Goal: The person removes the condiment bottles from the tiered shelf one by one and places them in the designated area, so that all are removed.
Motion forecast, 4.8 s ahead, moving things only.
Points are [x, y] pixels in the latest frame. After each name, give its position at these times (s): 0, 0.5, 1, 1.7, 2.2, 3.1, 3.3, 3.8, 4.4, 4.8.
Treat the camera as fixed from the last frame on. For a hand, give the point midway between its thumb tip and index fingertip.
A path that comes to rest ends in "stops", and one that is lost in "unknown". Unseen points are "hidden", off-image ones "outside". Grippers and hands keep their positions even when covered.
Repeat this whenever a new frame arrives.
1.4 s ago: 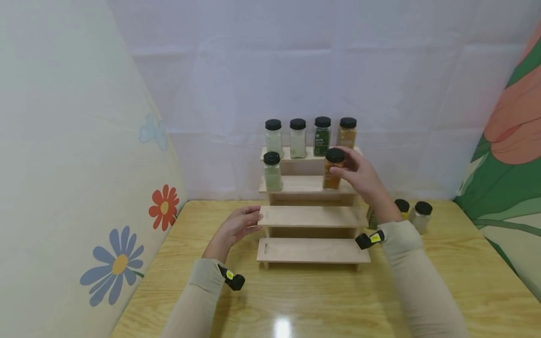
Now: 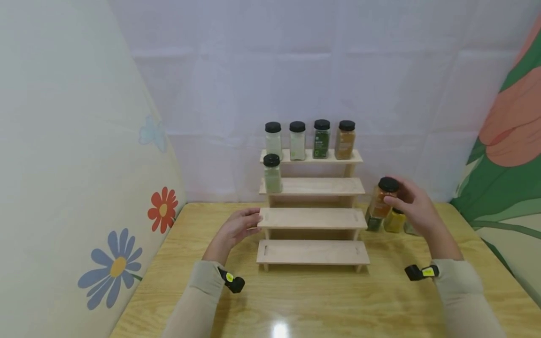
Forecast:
orange-red spice jar with black lid: [384, 198] [389, 209] [386, 217] [382, 228] [380, 232] stops
right hand: [365, 186] [370, 198] [368, 208] [365, 218] [364, 223] [362, 226] [363, 227] [363, 209] [347, 183] [332, 173]

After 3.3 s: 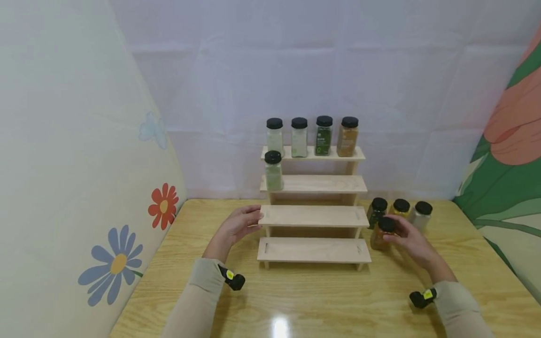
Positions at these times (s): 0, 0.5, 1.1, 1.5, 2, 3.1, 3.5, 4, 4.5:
right hand: [364, 224] [365, 207] [349, 180] [334, 171] [319, 166] [288, 162] [278, 160] [264, 160] [258, 161]

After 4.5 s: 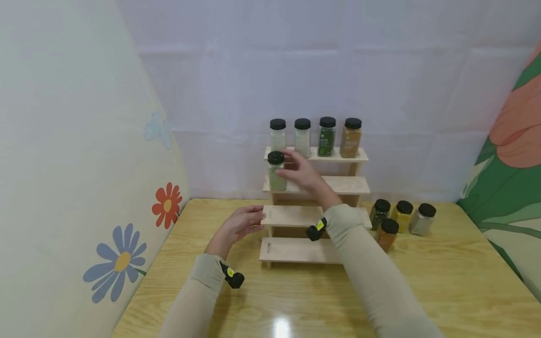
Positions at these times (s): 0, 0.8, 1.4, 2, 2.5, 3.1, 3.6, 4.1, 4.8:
pale green spice jar with black lid: [276, 172] [277, 169] [295, 170] [324, 172] [350, 178] [377, 183] [392, 188] [407, 195] [418, 203]
right hand: [261, 162] [260, 159] [277, 160] [307, 162] [332, 166] [359, 171] [374, 177] [389, 182] [400, 192]

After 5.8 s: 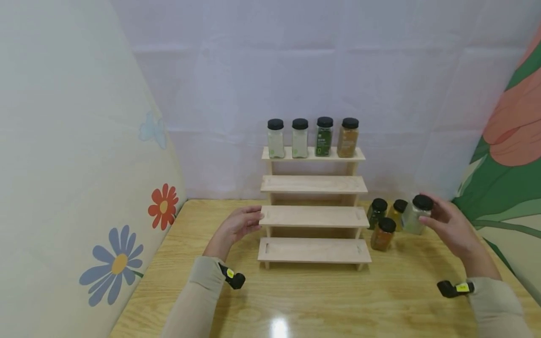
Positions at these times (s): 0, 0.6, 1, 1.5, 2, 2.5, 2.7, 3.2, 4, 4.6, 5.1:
pale green spice jar with black lid: [416, 215] [415, 221] [415, 224] [413, 227] [411, 231] [410, 233] stops
right hand: [399, 204] [398, 211] [397, 215] [394, 219] [392, 221] [391, 222] [392, 222] [391, 222] [391, 213] [381, 181] [365, 157]

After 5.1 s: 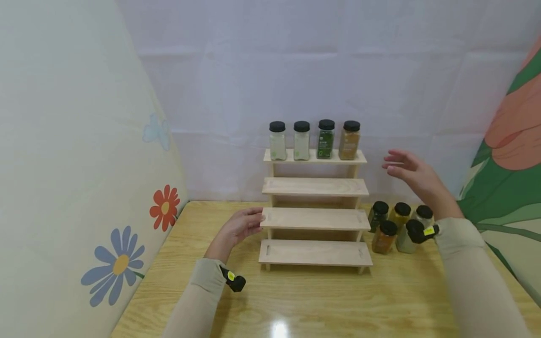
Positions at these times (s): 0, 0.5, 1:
right hand: [367, 160] [355, 145] [348, 136]

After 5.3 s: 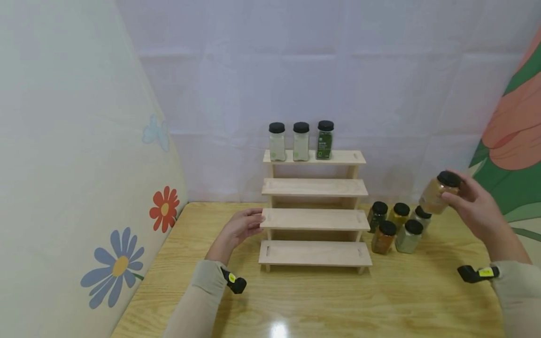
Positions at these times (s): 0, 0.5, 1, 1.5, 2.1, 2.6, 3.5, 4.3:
tan-brown spice jar with black lid: [440, 192] [447, 205] [448, 216] [444, 226] [440, 236] [434, 238] stops
right hand: [424, 183] [429, 196] [431, 208] [427, 218] [421, 227] [416, 229] [415, 229] [414, 196]

